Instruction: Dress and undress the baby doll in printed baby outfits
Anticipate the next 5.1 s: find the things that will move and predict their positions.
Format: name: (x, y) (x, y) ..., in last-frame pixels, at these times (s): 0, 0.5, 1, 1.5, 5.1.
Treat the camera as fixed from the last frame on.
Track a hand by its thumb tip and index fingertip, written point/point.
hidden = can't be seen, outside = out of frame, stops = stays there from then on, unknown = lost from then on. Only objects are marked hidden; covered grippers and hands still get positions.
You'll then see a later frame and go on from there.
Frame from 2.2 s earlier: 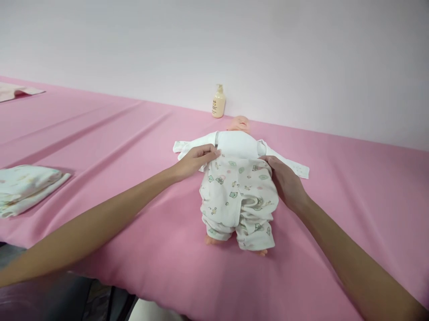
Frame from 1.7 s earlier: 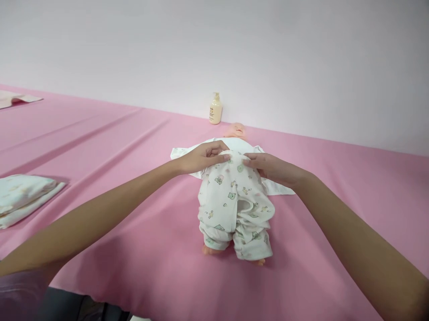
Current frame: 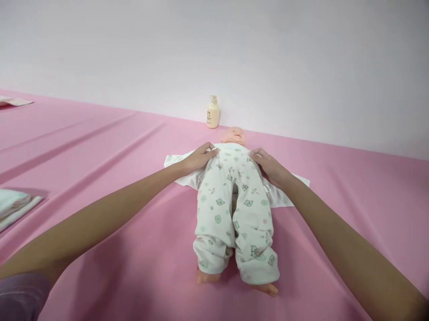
left hand: (223, 149)/(214, 154) (215, 157)/(214, 165) (216, 156)/(215, 164) (224, 144)/(220, 148) (226, 158)/(231, 165)
right hand: (247, 150)/(251, 156) (255, 162)/(246, 168) (253, 161)/(250, 168) (250, 142)/(253, 147) (248, 164)/(241, 170)

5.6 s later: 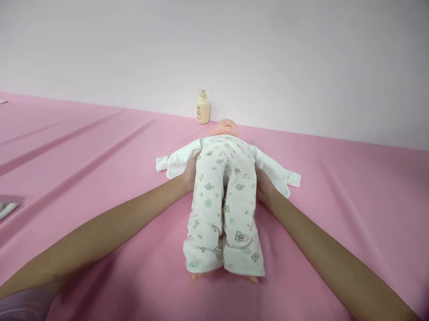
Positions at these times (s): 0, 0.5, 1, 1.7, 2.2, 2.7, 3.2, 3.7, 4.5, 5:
printed baby pants: (225, 202) (226, 203) (227, 203) (230, 200) (224, 194) (225, 201) (222, 207) (226, 198) (225, 200) (223, 213)
left hand: (212, 151)/(225, 157) (211, 150)/(213, 153) (207, 144)/(204, 157) (204, 143)/(203, 144) (194, 211)/(198, 205) (191, 261)/(188, 252) (177, 289)/(171, 286) (229, 275)/(226, 259) (233, 282)/(225, 279) (195, 258)/(195, 250)
right hand: (242, 162)/(236, 159) (254, 159)/(243, 164) (249, 155)/(244, 167) (241, 140)/(243, 143) (237, 235)/(230, 236) (228, 265)/(219, 269) (227, 281)/(212, 278) (274, 279)/(273, 272) (270, 277)/(287, 295) (282, 281)/(292, 287)

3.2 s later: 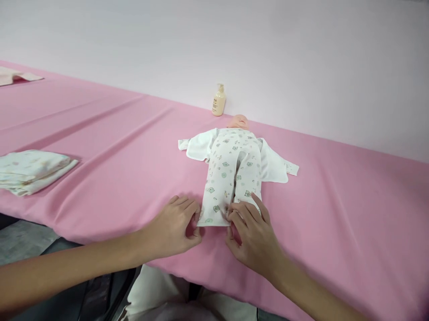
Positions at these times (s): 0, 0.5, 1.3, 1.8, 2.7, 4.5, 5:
left hand: (196, 228)/(194, 223) (235, 223)/(233, 213) (238, 224)/(232, 221) (213, 205)/(212, 202) (214, 167)/(213, 164) (220, 173)/(226, 176) (219, 177)/(216, 180)
right hand: (233, 224)/(223, 220) (266, 231)/(266, 225) (263, 229)/(274, 238) (272, 230)/(278, 236) (261, 182)/(255, 177) (250, 181)/(248, 178) (259, 187)/(259, 183)

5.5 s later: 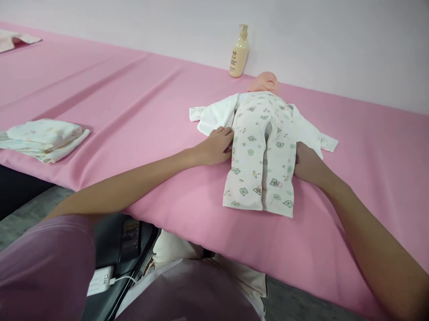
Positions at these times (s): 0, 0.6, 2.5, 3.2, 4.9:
printed baby pants: (263, 150) (267, 161) stops
printed long-sleeved baby shirt: (262, 119) (264, 120) (255, 110) (260, 111) (264, 121)
left hand: (230, 150)/(232, 149) (228, 146)/(225, 141) (272, 117)/(262, 115) (262, 136)/(267, 118) (213, 114)/(212, 107)

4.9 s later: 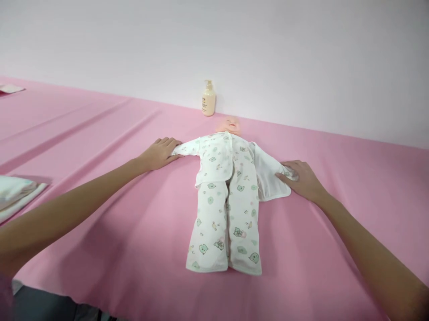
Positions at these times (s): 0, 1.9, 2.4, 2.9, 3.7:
right hand: (276, 172)/(276, 166) (228, 181)/(236, 182) (224, 162)/(238, 165) (235, 154)/(238, 154) (232, 156)/(236, 152)

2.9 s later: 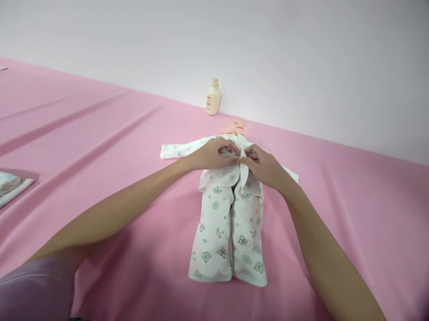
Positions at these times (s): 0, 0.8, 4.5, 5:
right hand: (242, 159)/(245, 159) (239, 161)/(242, 156) (234, 164)/(238, 157) (233, 166)/(238, 157)

